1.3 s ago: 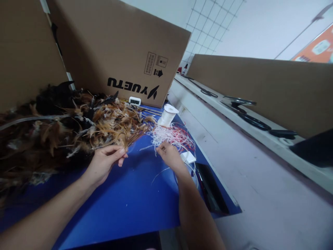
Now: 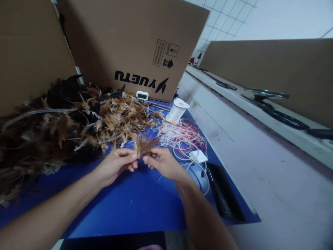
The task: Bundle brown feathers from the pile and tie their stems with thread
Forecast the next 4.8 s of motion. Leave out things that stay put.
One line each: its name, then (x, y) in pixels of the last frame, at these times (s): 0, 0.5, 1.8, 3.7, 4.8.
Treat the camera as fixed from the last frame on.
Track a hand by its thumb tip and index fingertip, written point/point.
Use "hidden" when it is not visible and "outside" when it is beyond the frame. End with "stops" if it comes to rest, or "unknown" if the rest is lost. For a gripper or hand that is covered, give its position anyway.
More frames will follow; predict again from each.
small bunch of brown feathers: (140, 146) (140, 144) (128, 135) (151, 170) (145, 142)
short piece of white thread: (140, 159) (140, 165) (134, 156) hidden (134, 152)
left hand: (139, 156)/(139, 159) (139, 155)/(139, 159) (130, 146)/(132, 147) (138, 167)/(141, 167) (138, 152)/(137, 157)
right hand: (143, 159)/(140, 157) (144, 156)/(145, 155) (195, 141)/(192, 130) (143, 158)/(140, 161) (139, 153)/(141, 153)

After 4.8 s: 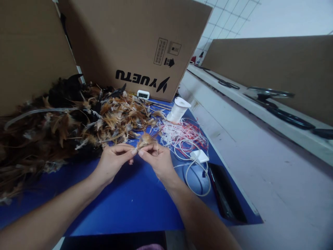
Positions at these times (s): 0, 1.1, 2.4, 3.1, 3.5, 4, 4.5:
short piece of white thread: (135, 151) (138, 155) (141, 158) stops

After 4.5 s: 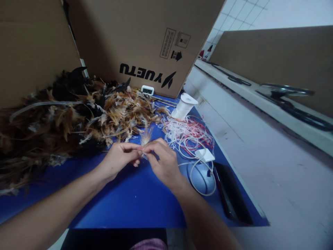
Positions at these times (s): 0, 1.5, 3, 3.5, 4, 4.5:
left hand: (145, 153)/(145, 151) (146, 153)/(145, 154) (148, 157)/(144, 162) (147, 156)/(144, 161) (143, 148)/(144, 151) (143, 147)/(143, 148)
right hand: (149, 151)/(144, 154) (149, 150)/(145, 152) (145, 154)/(137, 152) (144, 154)/(145, 155) (144, 144)/(145, 148) (145, 145)/(145, 147)

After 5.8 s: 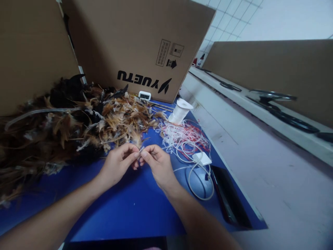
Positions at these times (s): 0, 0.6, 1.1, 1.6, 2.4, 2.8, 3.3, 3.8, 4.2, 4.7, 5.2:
left hand: (140, 153)/(139, 156) (138, 153)/(137, 156) (138, 152)/(137, 153) (139, 153)/(138, 153) (140, 154)/(139, 154) (139, 154)/(138, 156) (138, 155)/(140, 156) (138, 155)/(140, 157) (140, 157)/(140, 158) (136, 159)/(142, 158) (137, 156)/(142, 151)

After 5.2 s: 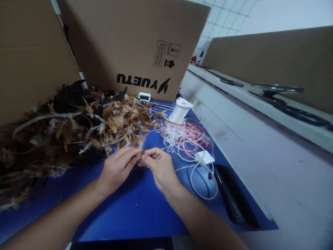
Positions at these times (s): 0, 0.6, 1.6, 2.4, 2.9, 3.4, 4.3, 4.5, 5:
small bunch of brown feathers: (139, 144) (140, 145) (141, 145) (139, 148) (140, 151) (139, 153) (140, 159) (140, 159) (140, 156)
short piece of white thread: (142, 154) (142, 157) (142, 157) (140, 158) (140, 159) (140, 160) (141, 162) stops
left hand: (137, 157)/(141, 152) (140, 157)/(136, 155) (138, 157)/(140, 157) (139, 156)/(140, 158) (140, 159)/(138, 158) (140, 160)/(137, 158) (138, 161)/(139, 162) stops
right hand: (141, 156)/(144, 155) (142, 155)/(145, 154) (141, 155)/(144, 154) (140, 155)/(143, 155) (139, 159)/(143, 155) (142, 158)/(142, 158) (145, 158)/(140, 162) (144, 158)/(138, 163) (141, 161)/(137, 164)

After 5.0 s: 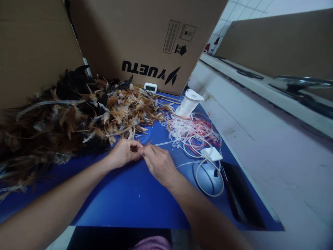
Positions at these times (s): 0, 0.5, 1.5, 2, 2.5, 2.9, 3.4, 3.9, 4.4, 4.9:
right hand: (145, 153)/(141, 156) (149, 149)/(145, 147) (148, 154)/(147, 152) (148, 158)/(146, 153) (148, 153)/(147, 153) (149, 154)/(148, 154) (148, 152)/(147, 154) (146, 154)/(148, 150) stops

